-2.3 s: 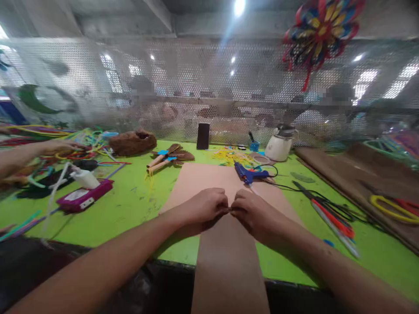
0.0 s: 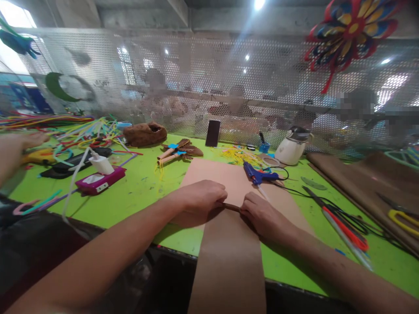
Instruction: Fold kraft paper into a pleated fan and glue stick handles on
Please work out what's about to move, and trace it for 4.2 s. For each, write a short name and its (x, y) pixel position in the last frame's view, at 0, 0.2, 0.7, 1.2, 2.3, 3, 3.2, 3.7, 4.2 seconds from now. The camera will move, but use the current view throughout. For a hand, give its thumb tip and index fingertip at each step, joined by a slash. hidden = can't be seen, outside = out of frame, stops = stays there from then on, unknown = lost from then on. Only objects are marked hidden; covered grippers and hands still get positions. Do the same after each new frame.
brown kraft paper strip: (228, 262) (228, 260) (239, 261) (242, 248) (239, 248) (235, 248) (232, 249) (229, 245) (232, 243)
left hand: (224, 205)/(217, 207) (220, 208)/(216, 208) (218, 208)/(225, 209) (235, 197)/(225, 208) (235, 203)/(232, 210) (236, 206)/(233, 212) (238, 208)/(234, 212) (233, 207)/(228, 211) (226, 199)/(221, 204)
right hand: (244, 212)/(246, 220) (247, 218)/(247, 220) (251, 218)/(247, 220) (244, 207)/(238, 206) (247, 205)/(247, 214) (244, 209)/(247, 219) (242, 209)/(245, 218) (241, 206)/(249, 220) (250, 200)/(257, 213)

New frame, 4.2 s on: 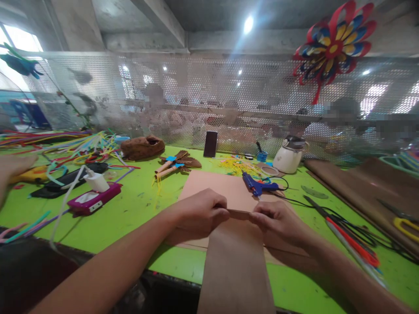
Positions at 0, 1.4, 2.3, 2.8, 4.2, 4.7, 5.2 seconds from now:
brown kraft paper strip: (236, 265) (260, 277) (229, 279) (233, 283) (272, 255) (257, 256) (241, 258)
left hand: (227, 215)/(222, 220) (247, 247)/(246, 250) (236, 218)/(235, 219) (234, 219)/(232, 220) (225, 216)/(221, 220) unknown
right hand: (252, 215)/(261, 229) (258, 239)/(253, 243) (244, 220)/(241, 226) (240, 220)/(241, 227) unknown

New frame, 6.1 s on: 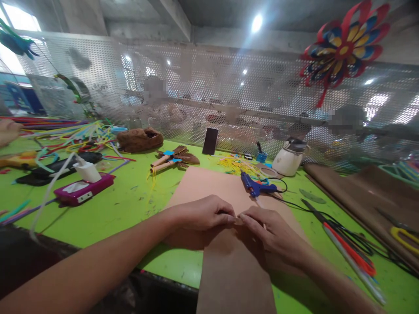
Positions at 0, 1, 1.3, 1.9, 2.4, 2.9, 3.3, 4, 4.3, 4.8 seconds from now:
brown kraft paper strip: (236, 270) (242, 276) (237, 275) (240, 275) (254, 275) (278, 278) (277, 268) (242, 286) (241, 281) (248, 280)
left hand: (236, 222)/(234, 230) (234, 221)/(228, 230) (237, 222)/(239, 224) (230, 217)/(224, 222) (231, 216)/(228, 219) (246, 258)/(246, 260) (235, 202)/(236, 209) (237, 220)/(237, 219) (238, 219)/(233, 223) (228, 219)/(226, 225)
right hand: (244, 220)/(245, 232) (250, 219)/(254, 229) (247, 219)/(248, 227) (250, 217)/(255, 226) (266, 205)/(271, 220) (265, 263)/(254, 258) (249, 226)/(245, 234) (243, 224)/(242, 235) (250, 230)/(249, 235) (255, 230)/(255, 234)

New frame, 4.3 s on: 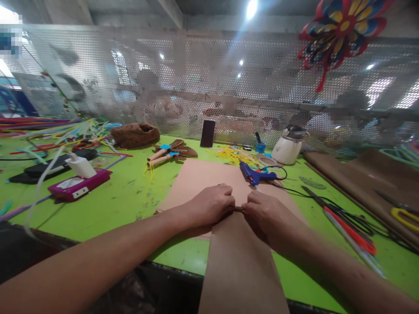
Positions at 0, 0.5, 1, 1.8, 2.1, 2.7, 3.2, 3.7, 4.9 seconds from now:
brown kraft paper strip: (240, 265) (246, 263) (239, 263) (245, 256) (258, 258) (264, 256) (248, 252) (240, 256) (237, 257)
left hand: (236, 207)/(231, 211) (226, 207)/(224, 213) (224, 211)/(224, 215) (229, 191)/(214, 202) (230, 203)/(221, 215) (242, 200)/(246, 209) (238, 195)/(230, 207) (236, 203)/(232, 212) (227, 203)/(222, 209)
right hand: (249, 217)/(247, 221) (253, 216)/(253, 220) (255, 216)/(256, 220) (251, 210)/(247, 214) (252, 201)/(244, 205) (256, 195)/(250, 197) (250, 193)/(244, 184) (247, 200)/(254, 211) (247, 205)/(250, 214)

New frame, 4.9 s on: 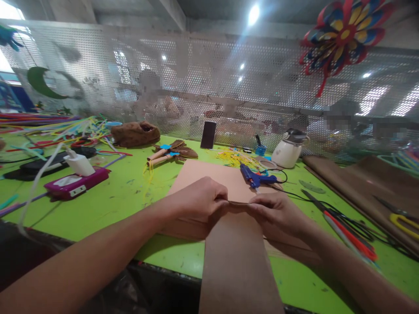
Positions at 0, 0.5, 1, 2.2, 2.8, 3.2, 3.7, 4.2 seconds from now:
brown kraft paper strip: (238, 262) (243, 263) (241, 266) (243, 269) (237, 264) (249, 257) (254, 256) (228, 281)
left hand: (229, 205)/(223, 211) (235, 208)/(237, 221) (236, 213)/(232, 218) (235, 210)/(224, 216) (230, 208)/(222, 209) (231, 204)/(226, 207) unknown
right hand: (249, 208)/(252, 218) (251, 207)/(257, 219) (242, 216)/(242, 224) (252, 214)/(258, 225) (257, 213)/(260, 224) (264, 213)/(248, 188) (253, 219)/(251, 222) (237, 212)/(236, 222)

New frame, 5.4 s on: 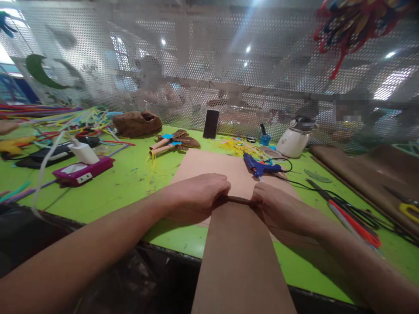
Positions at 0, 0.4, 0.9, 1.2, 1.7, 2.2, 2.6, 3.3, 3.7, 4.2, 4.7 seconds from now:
brown kraft paper strip: (240, 258) (239, 259) (240, 250) (247, 246) (234, 249) (234, 251) (233, 253) (232, 252) (241, 251) (261, 261) (313, 261)
left hand: (223, 202)/(221, 204) (223, 204)/(221, 205) (236, 192)/(220, 201) (240, 196)/(231, 207) (239, 197)/(237, 203) (238, 202)/(240, 203) (236, 202)/(226, 207) (228, 197)/(220, 198) (235, 199)/(229, 202) (246, 230)/(248, 232) (239, 198)/(235, 204)
right hand: (252, 206)/(250, 212) (260, 209)/(257, 215) (254, 203)/(254, 213) (255, 201)/(256, 209) (257, 205)/(241, 195) (248, 201)/(248, 209) (245, 204)/(243, 209) (254, 196)/(263, 210) (262, 194)/(251, 183) (263, 218)/(257, 223) unknown

